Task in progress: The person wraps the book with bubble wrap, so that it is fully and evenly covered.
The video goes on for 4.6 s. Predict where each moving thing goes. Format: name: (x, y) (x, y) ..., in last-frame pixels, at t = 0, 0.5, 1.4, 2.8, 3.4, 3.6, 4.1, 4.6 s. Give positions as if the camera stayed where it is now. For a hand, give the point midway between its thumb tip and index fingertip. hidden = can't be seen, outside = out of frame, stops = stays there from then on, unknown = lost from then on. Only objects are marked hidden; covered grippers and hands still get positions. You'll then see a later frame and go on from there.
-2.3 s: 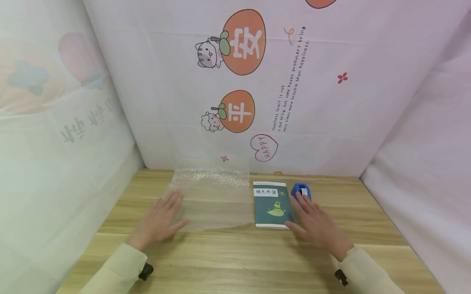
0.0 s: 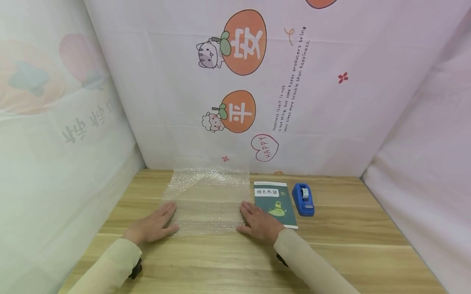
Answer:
clear bubble wrap sheet: (210, 202) (210, 202) (212, 204) (213, 212) (213, 212) (211, 211) (208, 208) (205, 208)
left hand: (181, 216) (186, 220) (196, 226) stops

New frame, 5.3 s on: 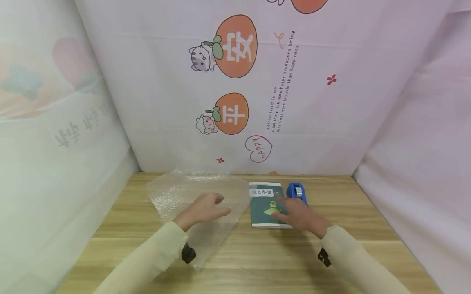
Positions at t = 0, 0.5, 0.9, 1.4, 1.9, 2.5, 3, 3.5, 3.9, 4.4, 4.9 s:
left hand: (231, 204) (249, 212) (255, 212) (260, 216) (260, 216) (261, 216) (260, 213) (262, 215) (264, 220) (262, 223) (266, 219)
right hand: (278, 206) (293, 214) (295, 216) (292, 217) (291, 218) (292, 218) (297, 216) (297, 218) (297, 220) (294, 217) (296, 213)

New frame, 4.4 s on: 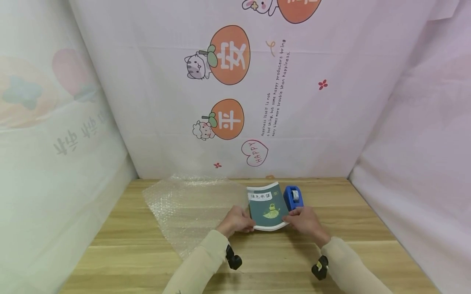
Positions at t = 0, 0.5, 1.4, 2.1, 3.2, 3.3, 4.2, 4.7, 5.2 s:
green book: (267, 207) (271, 202) (262, 193) (230, 190) (202, 201) (202, 201) (201, 205) stops
left hand: (259, 225) (262, 221) (253, 212) (220, 211) (188, 220) (187, 220) (186, 224) (185, 223) (181, 225)
right hand: (291, 219) (293, 215) (283, 205) (251, 202) (223, 214) (222, 216) (221, 220) (221, 219) (223, 215)

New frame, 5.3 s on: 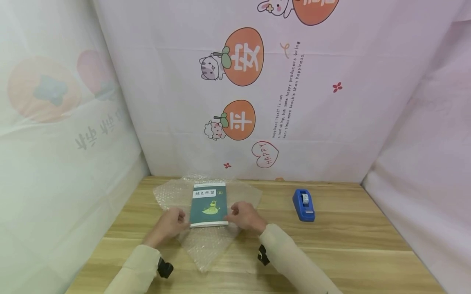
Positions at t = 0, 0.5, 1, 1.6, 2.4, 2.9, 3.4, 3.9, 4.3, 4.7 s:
clear bubble wrap sheet: (208, 213) (208, 213) (209, 215) (219, 217) (234, 219) (239, 219) stops
green book: (209, 205) (209, 205) (210, 205) (220, 207) (235, 209) (240, 210) stops
right hand: (233, 213) (234, 220) (237, 226) (249, 230) (264, 233) (272, 233) (292, 218) (304, 214) (300, 213) (297, 211)

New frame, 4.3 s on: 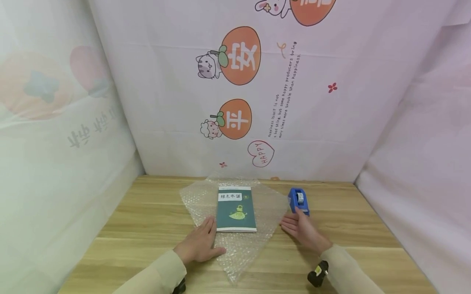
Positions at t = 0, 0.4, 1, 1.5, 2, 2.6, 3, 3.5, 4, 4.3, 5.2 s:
left hand: (225, 235) (225, 236) (225, 235) (225, 235) (225, 235) (225, 236) (225, 232) (201, 215) (190, 208) (189, 205) (202, 199)
right hand: (295, 212) (292, 210) (282, 204) (267, 200) (252, 207) (246, 221) (245, 226) stops

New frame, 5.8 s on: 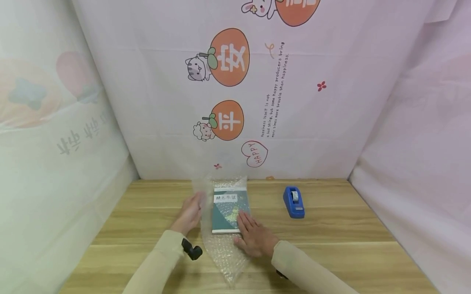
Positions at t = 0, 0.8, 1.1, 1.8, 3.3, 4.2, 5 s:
left hand: (206, 193) (223, 192) (226, 195) (232, 197) (233, 208) (228, 233) (239, 266)

